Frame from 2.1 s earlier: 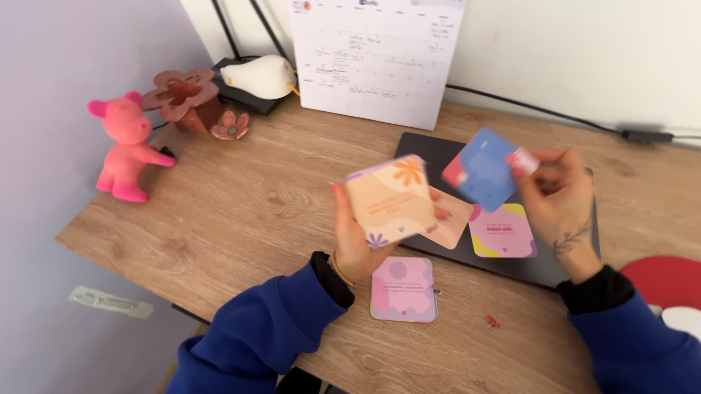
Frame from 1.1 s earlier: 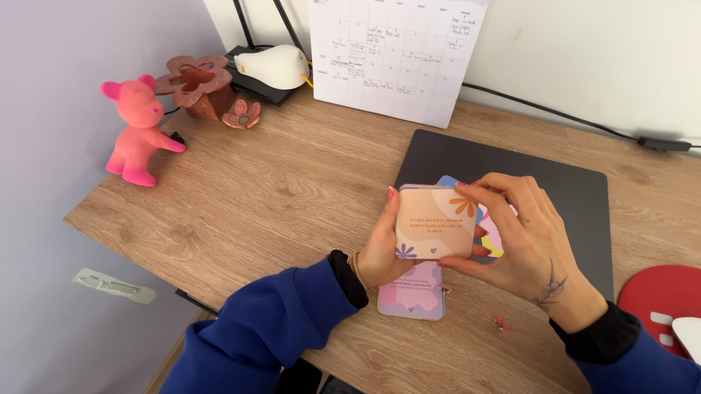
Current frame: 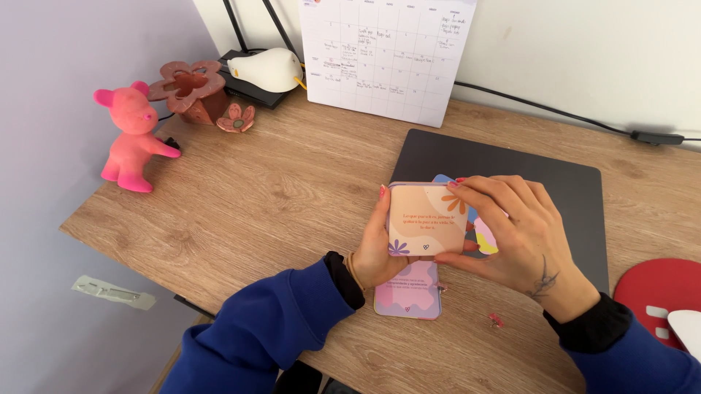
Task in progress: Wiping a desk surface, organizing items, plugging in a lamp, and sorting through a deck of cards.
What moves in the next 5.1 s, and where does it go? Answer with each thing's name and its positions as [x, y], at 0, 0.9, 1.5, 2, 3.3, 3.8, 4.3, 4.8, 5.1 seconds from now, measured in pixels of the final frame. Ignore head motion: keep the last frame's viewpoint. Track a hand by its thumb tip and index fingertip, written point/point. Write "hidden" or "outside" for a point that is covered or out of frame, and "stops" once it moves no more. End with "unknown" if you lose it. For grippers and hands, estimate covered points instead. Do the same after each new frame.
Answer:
stack of pastel cards: [427, 218] [427, 215] [417, 206] [416, 207] [413, 201] [419, 223] [423, 225] [419, 217] [421, 218]
peach card with flowers: [427, 220] [433, 217] [422, 208] [423, 209] [427, 240] [466, 186] [471, 193] stops
pink card with number one: hidden hidden hidden hidden [420, 209] [422, 230] [424, 235] [477, 174] [505, 223]
left hand: [384, 186]/[447, 193] [413, 209]/[427, 199] [405, 203]/[420, 188] [405, 204]/[425, 193] [399, 189]/[436, 202] [369, 183]/[447, 192] [381, 174]/[451, 190] [375, 185]/[452, 198] [406, 209]/[453, 200]
right hand: [428, 255]/[454, 189] [441, 253]/[458, 183] [439, 242]/[456, 168] [439, 245]/[454, 168] [442, 238]/[457, 208] [488, 187]/[505, 179] [459, 221]/[462, 193] [512, 180]/[513, 176] [524, 212]/[536, 199]

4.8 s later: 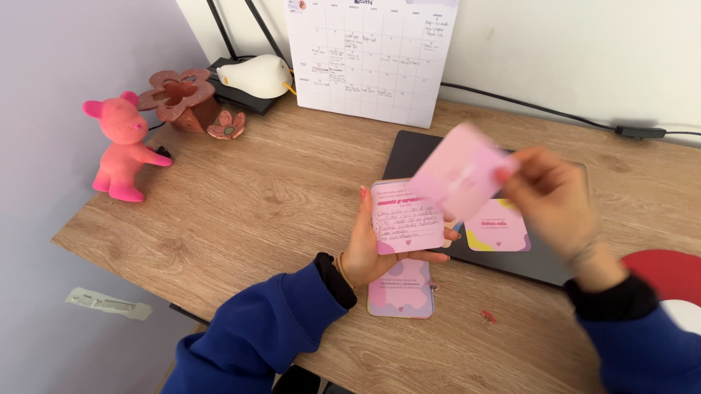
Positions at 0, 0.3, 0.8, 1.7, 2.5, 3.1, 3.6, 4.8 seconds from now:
stack of pastel cards: [409, 217] [411, 217] [415, 223] [408, 207] [410, 212] [410, 208] [413, 208] [423, 219]
pink card with number one: [463, 173] [495, 220] [476, 227] [476, 227] hidden hidden hidden hidden
pink card with handwriting: [409, 218] [412, 218] [416, 225] [422, 223] [514, 219] hidden hidden hidden
lavender card with stars: hidden hidden hidden hidden [419, 225] [428, 225] [433, 226] [462, 209]
left hand: [365, 187]/[440, 197] [395, 209]/[442, 199] [378, 191]/[442, 199] [422, 219]/[417, 198] [412, 209]/[414, 194] [400, 192]/[422, 189] [403, 197]/[423, 197] [412, 200]/[429, 195]
right hand: [498, 178]/[499, 174] [513, 209]/[524, 196] [426, 256]/[439, 189] [440, 233]/[458, 185] [453, 219]/[455, 214] [446, 215]/[450, 200] [455, 205]/[454, 196] [471, 195]/[475, 185]

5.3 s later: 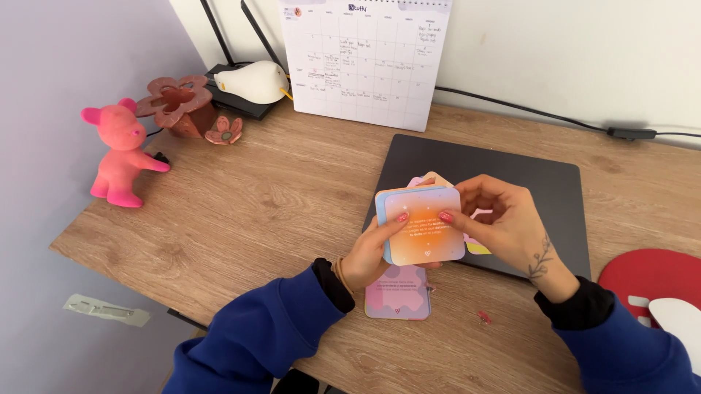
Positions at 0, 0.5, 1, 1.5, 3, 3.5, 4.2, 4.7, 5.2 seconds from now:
stack of pastel cards: [416, 224] [418, 226] [417, 226] [415, 225] [411, 219] [417, 221] [415, 221] [413, 217] [410, 212]
pink card with yellow corners: [487, 240] [490, 237] [500, 234] hidden [501, 240] stops
lavender card with stars: [461, 216] [465, 225] [471, 237] stops
orange and lilac gradient card: [425, 227] [425, 227] [422, 236] [426, 235] [441, 208] [442, 206] [445, 207] hidden hidden
left hand: [409, 212]/[429, 198] [410, 212]/[417, 199] [403, 212]/[435, 183] [411, 206]/[427, 194] [409, 201]/[417, 199] [408, 199]/[421, 198] [412, 212]/[416, 213] [412, 208]/[419, 204] [416, 194]/[426, 192]
right hand: [446, 215]/[451, 198] [470, 248]/[468, 187] [501, 232]/[493, 188] [458, 227]/[453, 210] [470, 195]/[468, 196] [468, 190]/[460, 181] [476, 188]/[474, 179] [484, 185]/[488, 171] [469, 205]/[460, 190]

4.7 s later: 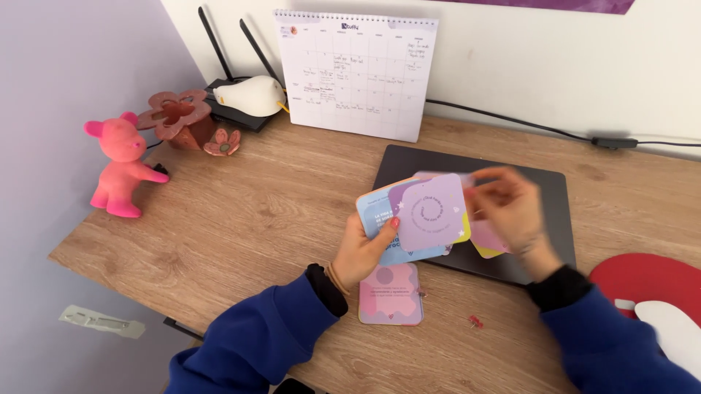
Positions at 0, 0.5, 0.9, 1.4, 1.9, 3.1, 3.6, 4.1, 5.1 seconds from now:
stack of pastel cards: [401, 223] [398, 217] [420, 249] [421, 250] [395, 211] [379, 200] [372, 196] [375, 196] [382, 205]
purple card with spiral text: [430, 212] [425, 202] [438, 206] [446, 209] [423, 223] [430, 190] [432, 187] [432, 188] [444, 215]
blue card with bold text: [405, 228] [403, 224] [423, 251] [423, 252] [396, 219] [384, 207] [380, 201] [386, 202] [397, 216]
left hand: [400, 214]/[407, 211] [403, 200]/[413, 199] [422, 240]/[431, 236] [422, 239]/[431, 236] [396, 202]/[403, 206] [366, 193]/[377, 194] [362, 186]/[367, 184] [368, 189]/[372, 183] [390, 196]/[390, 192]
right hand: [472, 192]/[475, 178] [456, 211]/[447, 197] [465, 194]/[469, 180] [471, 193]/[471, 181] [437, 248]/[431, 185] [438, 213]/[446, 203] [446, 210]/[444, 200] [448, 211]/[442, 198] [462, 196]/[456, 185]

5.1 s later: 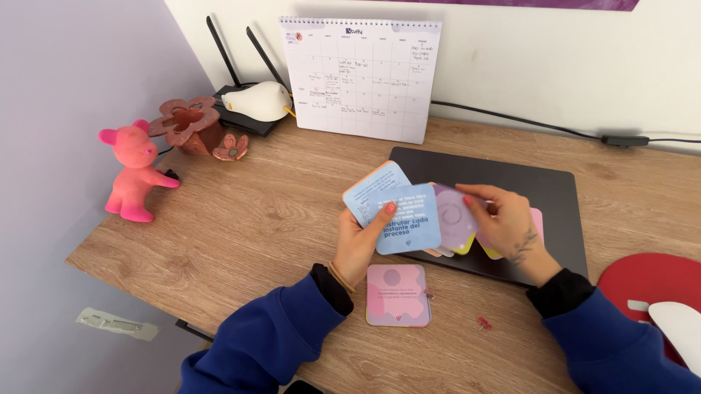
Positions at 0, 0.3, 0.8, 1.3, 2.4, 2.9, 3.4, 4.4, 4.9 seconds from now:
stack of pastel cards: [389, 208] [393, 209] [384, 197] [385, 198] [385, 197] [385, 197] [385, 197] [396, 209] [409, 220]
purple card with spiral text: [451, 217] [456, 235] stops
blue card with bold text: [403, 219] [414, 224] [419, 220] [418, 219] [416, 219] [416, 220] [416, 220] [509, 221] [510, 224]
light blue card with small text: [375, 193] [379, 194] [380, 193] [381, 193] [381, 193] [381, 193] [381, 193] [397, 211] [418, 234]
left hand: [397, 199]/[396, 195] [407, 204]/[403, 198] [386, 191]/[394, 193] [384, 191]/[398, 199] [383, 190]/[396, 202] [384, 192]/[395, 206] [385, 192]/[394, 206] [396, 210]/[401, 195] [419, 221]/[419, 219]
right hand: [469, 197]/[462, 187] [448, 213]/[445, 198] [442, 217]/[443, 207] [442, 217]/[442, 208] [445, 213]/[438, 202] [445, 214]/[438, 205] [445, 214]/[437, 206] [528, 212]/[534, 215] [442, 238]/[440, 218]

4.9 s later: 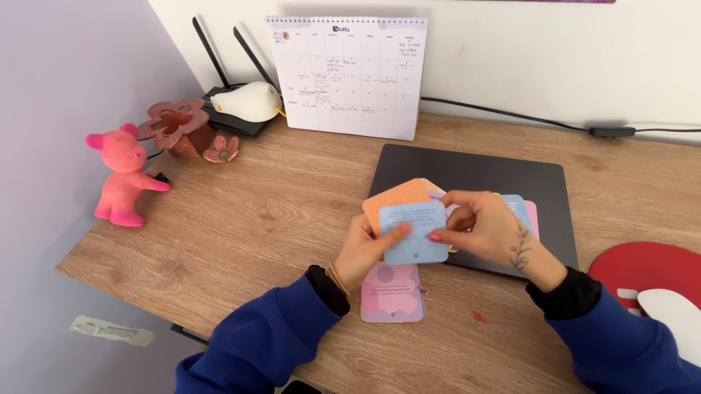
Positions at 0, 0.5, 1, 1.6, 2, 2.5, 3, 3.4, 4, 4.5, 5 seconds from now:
light blue card with small text: [413, 232] [435, 206] hidden hidden hidden hidden hidden hidden hidden [429, 217] [429, 217]
orange dotted card: [394, 201] [363, 180] [419, 217] [425, 208] [424, 208] [425, 209] [425, 209] [425, 209] [425, 209] [446, 188] [438, 217]
left hand: [414, 219]/[413, 217] [351, 187]/[365, 190] [415, 232]/[409, 211] [412, 230]/[409, 203] [411, 230]/[409, 202] [410, 231]/[409, 202] [411, 231]/[409, 203] [411, 230]/[408, 203] [410, 229]/[409, 203] [416, 279]/[413, 243] [389, 337]/[385, 269]
right hand: [437, 236]/[435, 216] [455, 208]/[461, 188] [433, 213]/[434, 201] [453, 195]/[441, 196] [453, 196]/[439, 196] [454, 197]/[440, 197] [454, 197]/[441, 198] [455, 196]/[442, 198] [448, 197]/[440, 196] [467, 184]/[466, 172] [446, 224]/[447, 212]

